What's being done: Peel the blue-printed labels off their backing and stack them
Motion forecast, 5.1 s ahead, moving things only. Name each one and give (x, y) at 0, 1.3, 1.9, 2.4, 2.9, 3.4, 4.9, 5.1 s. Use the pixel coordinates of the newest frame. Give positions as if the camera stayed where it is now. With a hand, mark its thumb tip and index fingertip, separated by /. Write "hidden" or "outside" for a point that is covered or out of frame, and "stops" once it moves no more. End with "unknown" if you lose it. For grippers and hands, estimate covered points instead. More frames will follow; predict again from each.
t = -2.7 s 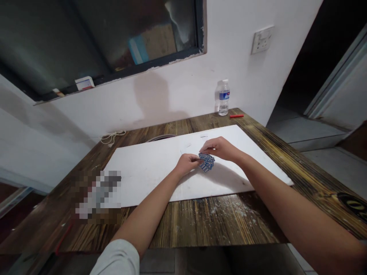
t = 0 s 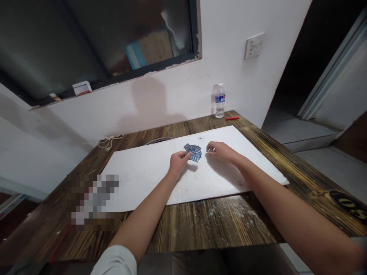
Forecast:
fan of blue-printed labels: (193, 152) (192, 151) (193, 152) (189, 149) (184, 147) (185, 148) (180, 147) (181, 147)
small blue-printed label: (209, 150) (194, 158) (194, 158) hidden hidden hidden hidden hidden
small blue-printed label: (201, 137) (201, 137) (201, 137) (201, 137) (201, 142) (201, 145) (185, 151) (184, 152)
left hand: (193, 153)/(192, 156) (190, 153)/(190, 155) (190, 153)/(190, 155) (187, 151)/(186, 151) (182, 148)/(181, 149) (183, 149)/(183, 150) (179, 148)/(179, 149) (180, 148)/(179, 150)
right hand: (210, 152)/(207, 151) (193, 158)/(196, 161) (191, 158)/(195, 158) (209, 142)/(208, 137) (202, 144)/(201, 141) (205, 145)/(201, 144) (187, 152)/(186, 152) (185, 152)/(186, 154)

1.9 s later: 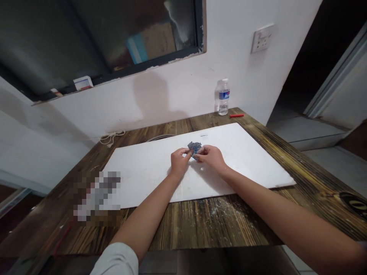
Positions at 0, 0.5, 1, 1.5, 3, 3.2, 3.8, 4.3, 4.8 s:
fan of blue-printed labels: (195, 149) (191, 147) (186, 144) (187, 145) (182, 144) stops
small blue-printed label: (204, 135) (204, 135) (203, 139) (204, 142) (187, 148) (186, 149) (187, 151) (187, 151) hidden
left hand: (192, 150)/(193, 153) (189, 148)/(188, 148) (184, 146)/(183, 147) (185, 146)/(185, 147) (181, 145)/(181, 147) (182, 146)/(181, 147) (183, 146)/(183, 147) (183, 146)/(183, 148) (181, 145)/(180, 146)
right hand: (193, 156)/(197, 156) (211, 139)/(211, 134) (205, 141)/(203, 138) (208, 142)/(203, 142) (189, 149)/(188, 149) (187, 150)/(188, 151) (186, 150)/(188, 152) (186, 149)/(188, 151) (199, 140)/(199, 140)

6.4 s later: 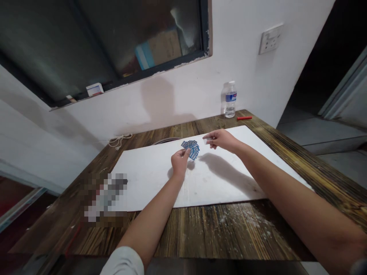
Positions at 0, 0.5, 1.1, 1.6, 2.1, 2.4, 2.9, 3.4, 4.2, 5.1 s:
fan of blue-printed labels: (191, 149) (196, 151) (206, 160) (207, 161) (207, 161) (208, 161) (208, 162) (207, 163) (180, 146) (180, 146)
small blue-printed label: (206, 141) (206, 136) (201, 150) (201, 155) hidden hidden hidden hidden hidden hidden
left hand: (189, 149)/(188, 150) (194, 151)/(193, 152) (204, 160)/(203, 161) (205, 161)/(203, 162) (205, 160)/(204, 163) (206, 160)/(204, 163) (206, 161)/(204, 164) (204, 160)/(203, 163) (180, 147)/(181, 154) (180, 147)/(181, 154)
right hand: (204, 144)/(203, 142) (207, 137)/(203, 138) (201, 148)/(198, 147) (203, 153)/(199, 155) (205, 153)/(201, 156) (206, 152)/(201, 156) (202, 154)/(199, 156) (202, 155)/(200, 155) unknown

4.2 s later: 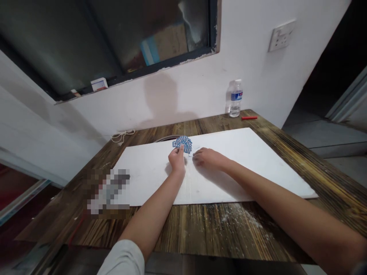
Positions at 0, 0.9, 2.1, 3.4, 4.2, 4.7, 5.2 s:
fan of blue-printed labels: (183, 144) (183, 144) (188, 144) (185, 144) (185, 145) (188, 145) (200, 151)
small blue-printed label: hidden hidden hidden hidden (195, 168) (200, 141) (204, 132)
left hand: (183, 145)/(183, 152) (183, 145)/(183, 152) (189, 145)/(188, 152) (185, 144)/(186, 151) (186, 145)/(185, 151) (188, 145)/(188, 150) (200, 151)/(198, 154)

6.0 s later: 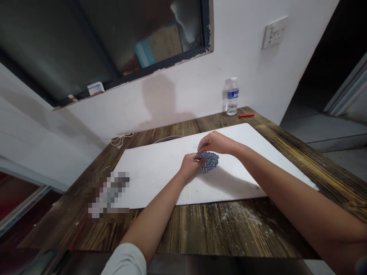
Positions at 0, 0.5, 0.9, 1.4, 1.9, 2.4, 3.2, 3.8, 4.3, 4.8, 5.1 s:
fan of blue-printed labels: (209, 160) (209, 162) (206, 158) (182, 145) (182, 145) (188, 147) (206, 158) (209, 163) (209, 164) (201, 154) (180, 145)
small blue-printed label: hidden hidden hidden hidden hidden (200, 151) (202, 143) (201, 155) hidden hidden hidden
left hand: (207, 160)/(205, 162) (208, 160)/(205, 161) (204, 156)/(203, 157) (183, 145)/(183, 152) (183, 145)/(183, 153) (188, 146)/(188, 151) (205, 156)/(204, 158) (209, 162)/(205, 164) (208, 162)/(205, 164) (200, 152)/(198, 154) (181, 145)/(181, 150)
right hand: (203, 150)/(199, 153) (204, 153)/(200, 155) (200, 139)/(197, 143) (199, 157)/(195, 152) unknown

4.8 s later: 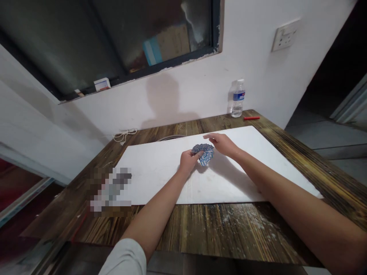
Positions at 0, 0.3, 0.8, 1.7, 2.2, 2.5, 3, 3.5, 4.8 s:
fan of blue-printed labels: (204, 154) (183, 144) (184, 144) (184, 144) (184, 144) (184, 144) (186, 144) (188, 144) (189, 145)
small blue-printed label: hidden hidden hidden hidden (193, 160) (196, 157) (192, 152) (193, 154) hidden
left hand: (203, 151)/(201, 154) (184, 144)/(184, 149) (185, 144)/(184, 151) (185, 144)/(184, 150) (185, 144)/(185, 151) (185, 144)/(185, 150) (187, 144)/(186, 148) stops
right hand: (210, 139)/(202, 138) (200, 156)/(195, 149) unknown

